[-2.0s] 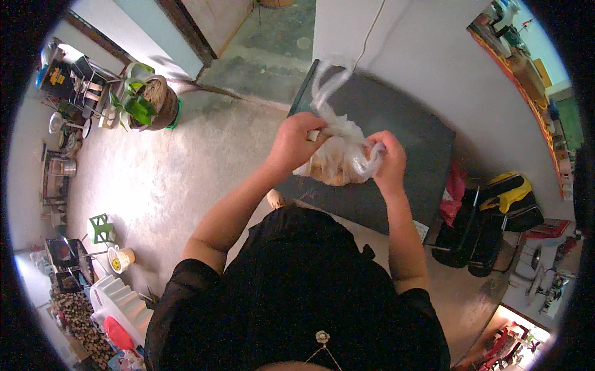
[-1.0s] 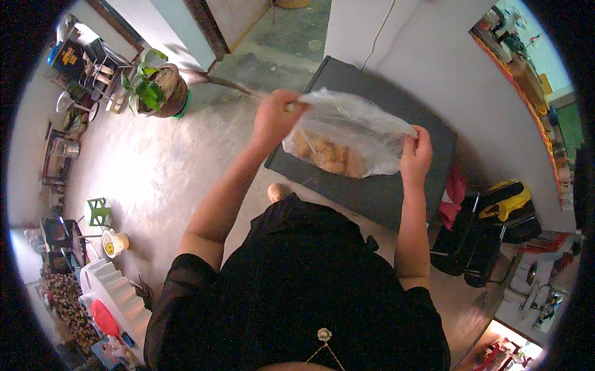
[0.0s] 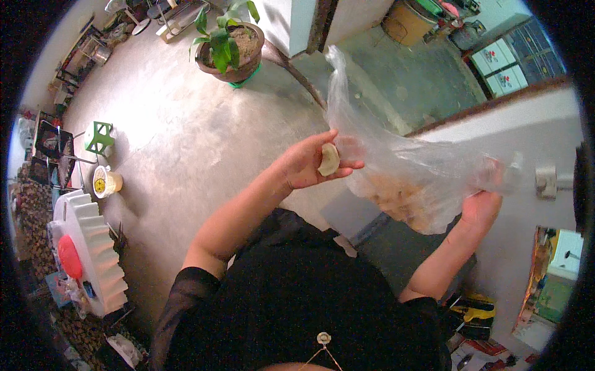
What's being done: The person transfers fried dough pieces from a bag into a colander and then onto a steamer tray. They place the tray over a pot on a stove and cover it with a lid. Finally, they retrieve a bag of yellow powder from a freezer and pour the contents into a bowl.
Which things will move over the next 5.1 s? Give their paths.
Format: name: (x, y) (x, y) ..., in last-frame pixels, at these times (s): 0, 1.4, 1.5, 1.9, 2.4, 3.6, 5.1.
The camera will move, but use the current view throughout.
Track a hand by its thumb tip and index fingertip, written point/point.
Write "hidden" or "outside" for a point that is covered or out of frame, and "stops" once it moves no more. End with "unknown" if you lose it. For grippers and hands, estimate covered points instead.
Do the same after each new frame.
clear plastic bag of fried dough pieces: (409, 181) (435, 35) (434, 39) (452, 34) (482, 43) (523, 103) (554, 179)
small white dumpling: (328, 160) (387, 21) (393, 24) (420, 15) (450, 16) (516, 81) (557, 160)
left hand: (333, 128)/(354, 141) (394, 16)/(395, 21) (398, 20)/(399, 24) (425, 15)/(427, 19) (453, 16)/(454, 19) (520, 84)/(519, 87) (559, 162)/(558, 165)
right hand: (496, 172)/(491, 161) (463, 48)/(462, 45) (462, 52)/(460, 49) (477, 54)/(475, 52) (496, 58)/(495, 55) (528, 125)/(528, 125) (558, 199)/(558, 199)

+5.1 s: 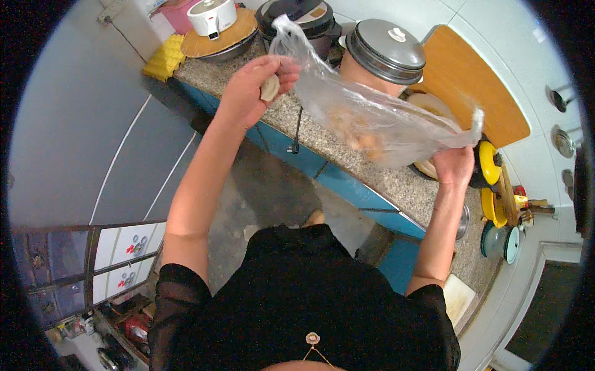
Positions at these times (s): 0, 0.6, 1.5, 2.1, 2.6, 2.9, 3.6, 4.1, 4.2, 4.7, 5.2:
clear plastic bag of fried dough pieces: (372, 121) (377, 118) (373, 112) (365, 126) (352, 128) (363, 120) (361, 124) (364, 124) (361, 120) (361, 118) (358, 124)
small white dumpling: (270, 88) hidden hidden hidden hidden hidden hidden (339, 83) (338, 84) (329, 73) (313, 81)
left hand: (274, 61)/(289, 62) (300, 131)/(291, 128) (365, 113)/(369, 111) (359, 136)/(362, 136) (321, 105)/(331, 98) (345, 98)/(353, 81) (351, 91)/(354, 89) (345, 82)/(350, 74) (344, 82)/(351, 71) (339, 74)/(341, 62) (324, 86)/(323, 88)
right hand: (465, 133)/(456, 118) (447, 165)/(457, 158) (340, 147)/(345, 144) (378, 134)/(380, 121) (382, 132)/(388, 129) (390, 128)/(397, 121) (365, 144)/(368, 131) (342, 129)/(346, 114) (347, 131)/(353, 119) (338, 114)/(341, 108) (358, 124)/(365, 118)

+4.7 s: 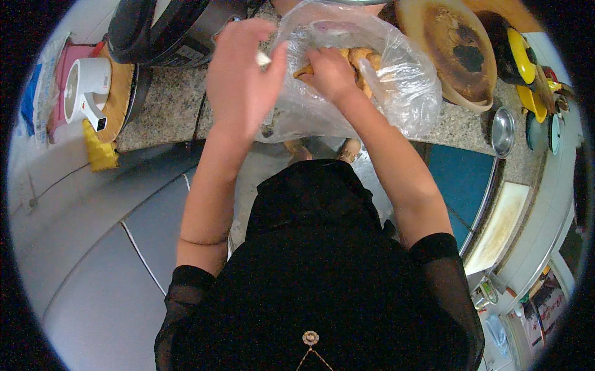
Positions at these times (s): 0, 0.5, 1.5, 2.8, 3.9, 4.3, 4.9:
clear plastic bag of fried dough pieces: (353, 76) (352, 85) (367, 103) (328, 92) (337, 94) (339, 84) (333, 84)
small white dumpling: (263, 59) (249, 68) hidden hidden hidden hidden hidden
left hand: (281, 48)/(268, 24) (271, 66)/(271, 64) (281, 75)/(292, 73) (218, 66)/(229, 56) (294, 120)/(296, 114) (288, 70)/(300, 48) (298, 78)/(304, 66)
right hand: (312, 70)/(311, 59) (349, 74)/(353, 58) (426, 120)/(481, 100) (426, 102)/(437, 80) (367, 91)/(358, 80) (363, 90)/(349, 78) (345, 84)/(343, 61)

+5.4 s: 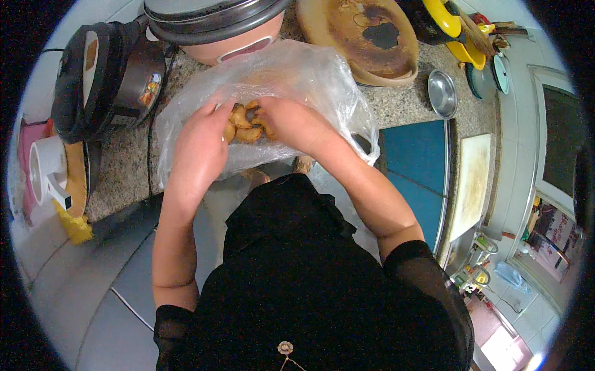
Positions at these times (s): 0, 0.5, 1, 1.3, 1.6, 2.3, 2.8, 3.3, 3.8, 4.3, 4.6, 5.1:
clear plastic bag of fried dough pieces: (265, 107) (267, 118) (263, 114) (252, 121) (218, 116) (226, 121) (234, 126) (217, 130) (235, 124) (250, 129) (253, 134) (250, 143)
small white dumpling: hidden (226, 132) (242, 116) (242, 109) (246, 117) stops
left hand: (221, 126)/(233, 102) (231, 123)/(235, 106) (233, 100)/(240, 98) (218, 109)/(221, 106) (182, 101)/(166, 82) (181, 129)/(188, 119) (178, 146)/(180, 137) (174, 153)/(168, 131) (156, 163)/(148, 138) (166, 199)/(182, 173) (212, 181)/(202, 166) (213, 188)/(213, 171)
right hand: (268, 112)/(262, 99) (298, 96)/(286, 75) (279, 106)/(272, 93) (282, 87)/(267, 67) (259, 57)/(257, 17) (278, 100)/(265, 80) (292, 150)/(278, 139) (304, 113)/(291, 72) (303, 118)/(294, 79) (290, 166)/(266, 146) (304, 192)/(280, 178) (318, 133)/(301, 109)

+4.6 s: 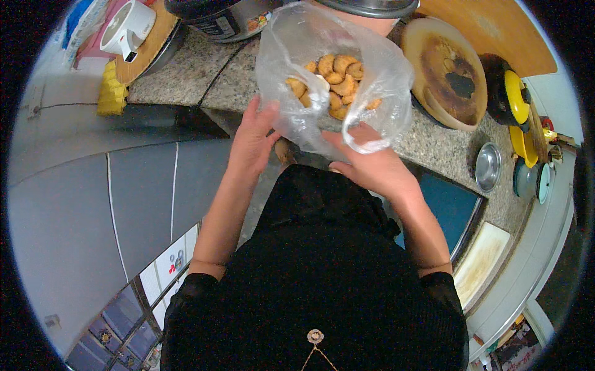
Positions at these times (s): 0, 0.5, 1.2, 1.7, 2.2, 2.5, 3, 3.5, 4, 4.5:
clear plastic bag of fried dough pieces: (333, 79) (337, 90) (336, 90) (328, 87) (334, 85) (336, 84) (337, 89) (320, 85) stops
left hand: (271, 105)/(265, 98) (269, 110)/(275, 101) (264, 98)/(273, 91) (268, 98)/(276, 92) (269, 98)/(278, 91) (262, 96)/(270, 89) (251, 120)/(264, 116) (234, 198)/(230, 184) (173, 250)/(172, 236) (183, 292)/(181, 285)
right hand: (341, 162)/(329, 135) (380, 117)/(375, 92) (354, 96)/(356, 92) (335, 95)/(337, 76) (333, 97)/(334, 80) (334, 94)/(331, 60) (360, 118)/(358, 75) (330, 149)/(310, 130) (215, 225)/(197, 217) (189, 283)/(175, 282)

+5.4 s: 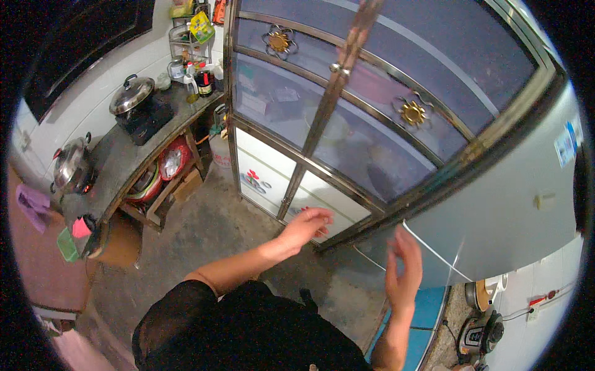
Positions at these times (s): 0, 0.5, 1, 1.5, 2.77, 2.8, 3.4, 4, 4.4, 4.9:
metal-framed tinted cabinet door: (423, 107) (416, 94) (448, 185) (466, 207) (426, 161) (421, 153) (379, 148) (379, 148) (379, 148) hidden
pale green plastic colander: hidden hidden (327, 126) (341, 136) (234, 219) (235, 220) (321, 245) outside (416, 366) outside
left hand: (325, 219)/(332, 215) (287, 181)/(296, 178) (330, 151)/(332, 152) (336, 149)/(340, 148) (219, 230)/(225, 229) (220, 230)/(226, 230) (297, 246)/(304, 240) (375, 366)/(382, 355) (409, 353)/(403, 356) (456, 355)/(446, 363)
right hand: (394, 254)/(399, 235) (342, 79)/(348, 74) (411, 261)/(415, 274) (437, 297)/(438, 308) (330, 215)/(390, 171) (313, 200)/(368, 148) (348, 282)/(365, 270) outside outside outside

